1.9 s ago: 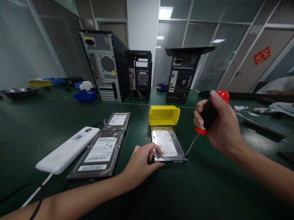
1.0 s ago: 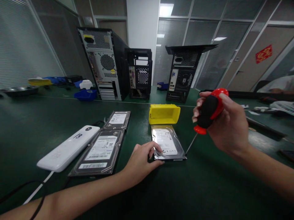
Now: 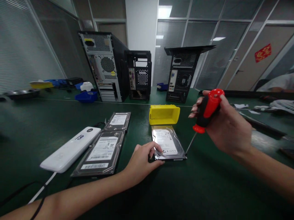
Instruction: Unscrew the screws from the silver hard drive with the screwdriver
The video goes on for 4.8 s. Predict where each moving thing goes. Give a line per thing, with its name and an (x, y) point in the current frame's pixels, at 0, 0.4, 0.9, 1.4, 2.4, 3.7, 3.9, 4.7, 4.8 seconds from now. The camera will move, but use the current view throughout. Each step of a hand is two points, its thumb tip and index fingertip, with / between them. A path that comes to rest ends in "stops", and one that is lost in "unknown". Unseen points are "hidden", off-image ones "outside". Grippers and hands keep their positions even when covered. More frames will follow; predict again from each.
right hand: (220, 97)/(204, 94) (212, 98)/(202, 97) (217, 92)/(202, 95) (220, 93)/(198, 96) (217, 93)/(203, 96) (201, 107)/(198, 101) (204, 106)/(198, 94) (206, 104)/(206, 98) (205, 105)/(203, 96)

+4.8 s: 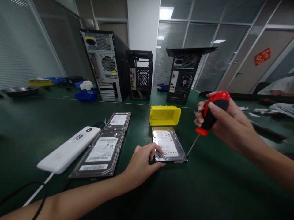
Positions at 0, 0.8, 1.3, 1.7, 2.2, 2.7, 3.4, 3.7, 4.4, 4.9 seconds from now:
red and black screwdriver: (208, 120) (205, 122) (206, 119) (201, 117) (200, 117) (211, 121) (219, 122) (219, 123) (228, 128) (231, 128)
left hand: (163, 166)/(161, 157) (163, 165)/(161, 156) (163, 165)/(161, 156) (162, 165)/(161, 157) (163, 165)/(161, 157) (163, 166)/(161, 157) (163, 165)/(161, 157) (163, 165)/(161, 157) (163, 165)/(162, 157) (180, 177)/(187, 162)
right hand: (208, 108)/(207, 98) (210, 105)/(204, 101) (208, 100)/(206, 109) (204, 98)/(199, 102) (202, 99)/(199, 103) (214, 98)/(210, 105) (222, 103)/(224, 116) (223, 104)/(224, 115) (235, 110)/(234, 120) (238, 110)/(235, 121)

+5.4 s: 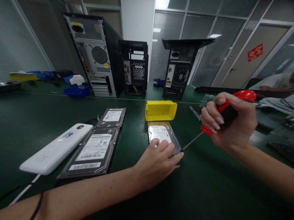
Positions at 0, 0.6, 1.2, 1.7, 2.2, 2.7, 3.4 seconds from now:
red and black screwdriver: (222, 117) (228, 115) (226, 117) (221, 117) (214, 118) stops
right hand: (230, 96)/(225, 107) (241, 94)/(233, 104) (237, 96)/(230, 106) (228, 95)/(225, 106) (213, 95)/(216, 107) (210, 95)/(213, 107) (210, 95)/(213, 108)

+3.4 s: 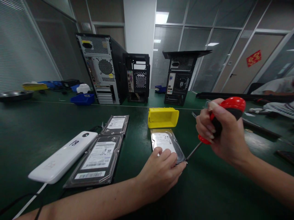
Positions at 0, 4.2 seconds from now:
red and black screwdriver: (215, 127) (207, 122)
right hand: (209, 105)/(214, 118) (228, 95)/(206, 100)

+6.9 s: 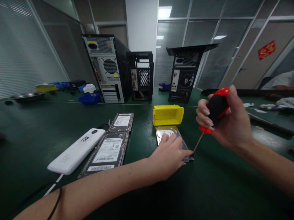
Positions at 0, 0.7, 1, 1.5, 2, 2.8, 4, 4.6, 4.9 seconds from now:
right hand: (236, 85)/(209, 100) (229, 86)/(206, 102) (227, 86)/(204, 99) (224, 93)/(209, 98) (231, 91)/(207, 99) (218, 96)/(208, 103) (215, 97)/(213, 99) (225, 94)/(216, 99) (242, 91)/(214, 93)

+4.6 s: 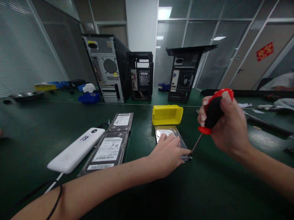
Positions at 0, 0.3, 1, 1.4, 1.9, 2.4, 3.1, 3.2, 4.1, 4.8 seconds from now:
red and black screwdriver: (211, 119) (212, 118) (213, 119) (209, 118) (203, 116) (204, 116) (203, 115) (204, 115) (211, 118) (211, 118)
left hand: (184, 161)/(191, 152) (184, 161)/(191, 153) (184, 161)/(191, 153) (184, 163)/(188, 157) (183, 160)/(188, 160) (183, 160)/(189, 160) (179, 161)/(189, 160) stops
right hand: (222, 94)/(214, 98) (238, 91)/(212, 93) (219, 99)/(214, 99) (212, 98)/(207, 96) (208, 95)/(199, 94) (207, 96)/(202, 98) (213, 92)/(198, 96) (215, 92)/(198, 95) (203, 106)/(206, 109) (214, 101)/(206, 100)

